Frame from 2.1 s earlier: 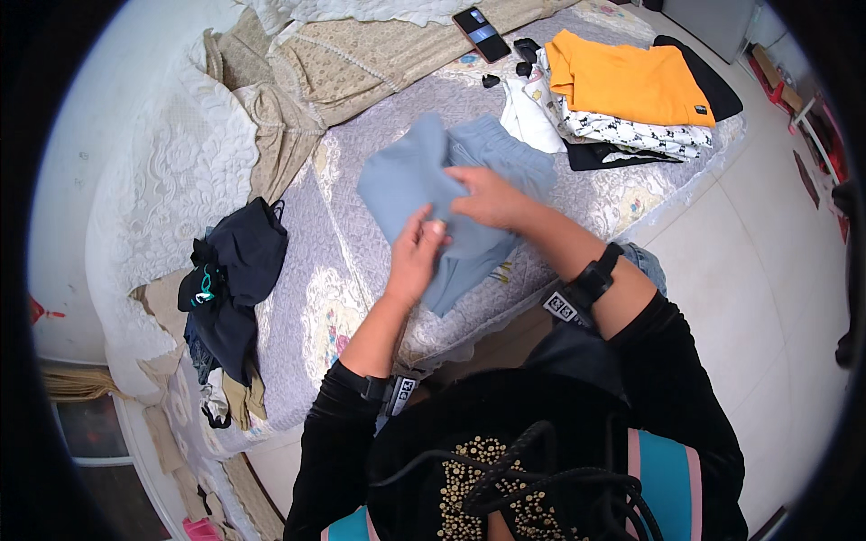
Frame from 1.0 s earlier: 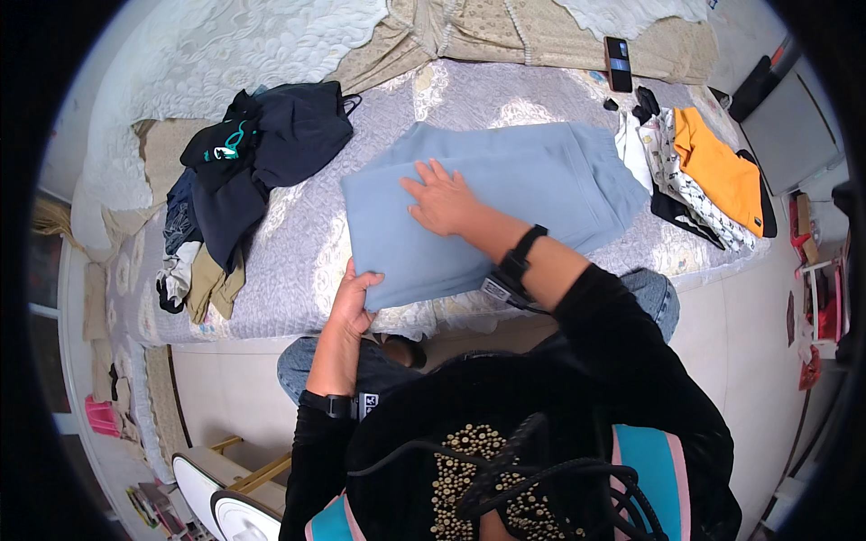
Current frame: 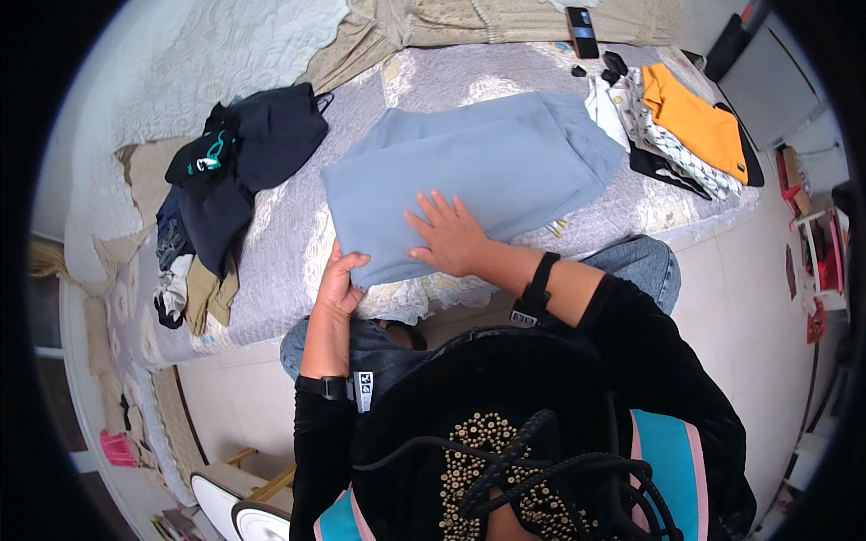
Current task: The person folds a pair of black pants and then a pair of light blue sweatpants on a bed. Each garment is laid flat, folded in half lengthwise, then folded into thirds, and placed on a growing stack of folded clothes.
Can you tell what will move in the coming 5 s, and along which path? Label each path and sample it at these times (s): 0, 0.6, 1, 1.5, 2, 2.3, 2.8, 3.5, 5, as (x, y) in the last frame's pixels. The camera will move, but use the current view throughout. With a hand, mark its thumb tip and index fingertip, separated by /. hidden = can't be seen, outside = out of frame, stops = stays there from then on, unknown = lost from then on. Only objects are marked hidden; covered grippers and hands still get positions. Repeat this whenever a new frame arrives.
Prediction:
light blue sweatpants: (460, 179) (512, 156) (521, 149) (511, 156) (531, 149) (583, 126) (579, 133) (561, 130) (527, 152)
left hand: (365, 252)/(356, 222) (489, 205)/(478, 159) (518, 200)/(506, 164) (433, 216)/(409, 196) (461, 187)/(444, 169) (590, 176)/(586, 142) (574, 188)/(578, 146) (556, 239)/(576, 203) (467, 153)/(479, 158)
right hand: (413, 258)/(409, 212) (518, 230)/(513, 226) (537, 207)/(533, 191) (512, 248)/(497, 206) (507, 255)/(502, 186) (564, 195)/(558, 177) (600, 168)/(591, 180) (581, 141)/(595, 133) (559, 149)/(532, 144)

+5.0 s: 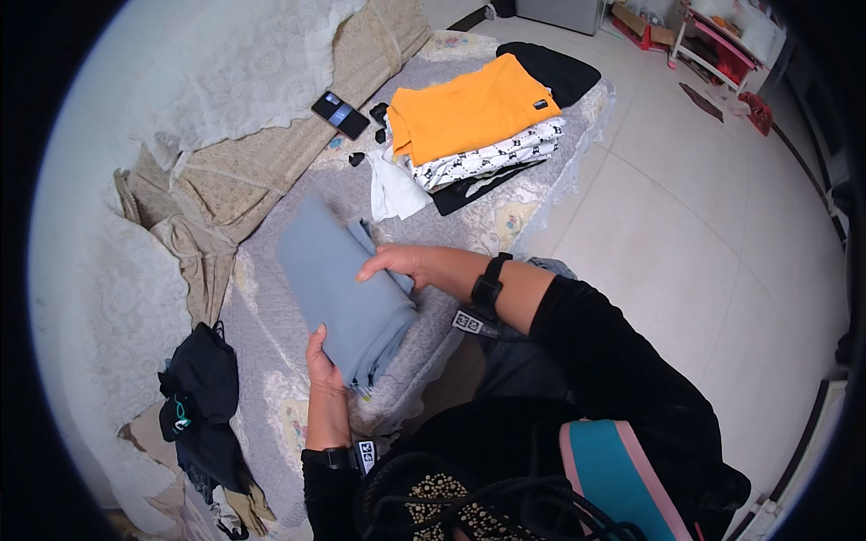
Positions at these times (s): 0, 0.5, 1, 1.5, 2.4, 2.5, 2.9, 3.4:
light blue sweatpants: (345, 291) (403, 62) (476, 96) (454, 101) (452, 107) stops
left hand: (314, 321)/(333, 308) (343, 345)/(312, 324) (347, 347)/(320, 327) (351, 346)/(324, 326) (353, 343)/(326, 324) (354, 342)/(326, 324) (365, 342)/(339, 321) (299, 415)/(274, 408)
right hand: (359, 274)/(349, 275) (405, 106)/(403, 78) (458, 106)/(463, 102) (446, 116)/(434, 135) (435, 97)/(462, 68) (444, 102)/(473, 73) (348, 160)/(346, 116) (357, 297)/(345, 261)

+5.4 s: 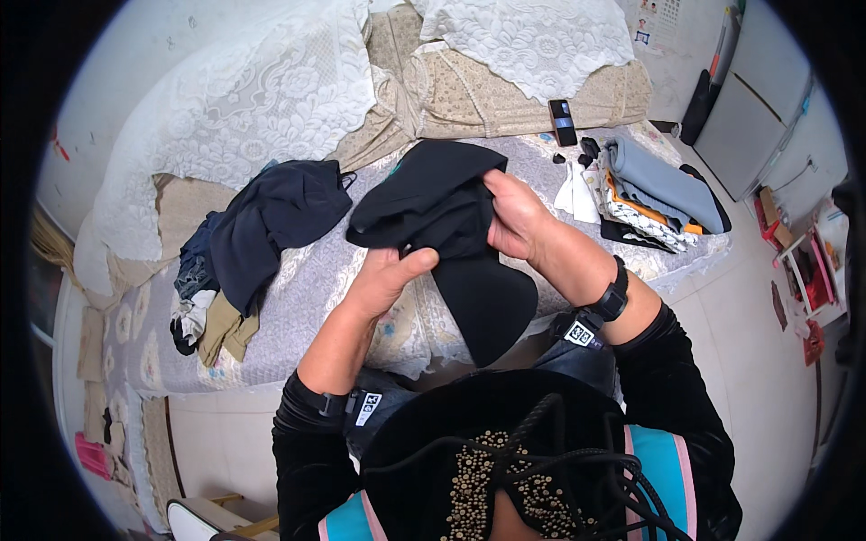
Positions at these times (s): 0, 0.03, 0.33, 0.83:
black T-shirt with teal print: (447, 223) (444, 228) (430, 230) (415, 182)
left hand: (427, 243)/(418, 199) (433, 247)/(424, 197) (355, 175)/(368, 156) (213, 141)/(216, 119)
right hand: (466, 164)/(436, 180) (464, 165)/(435, 182) (468, 146)/(459, 161) (591, 11)/(574, 15)

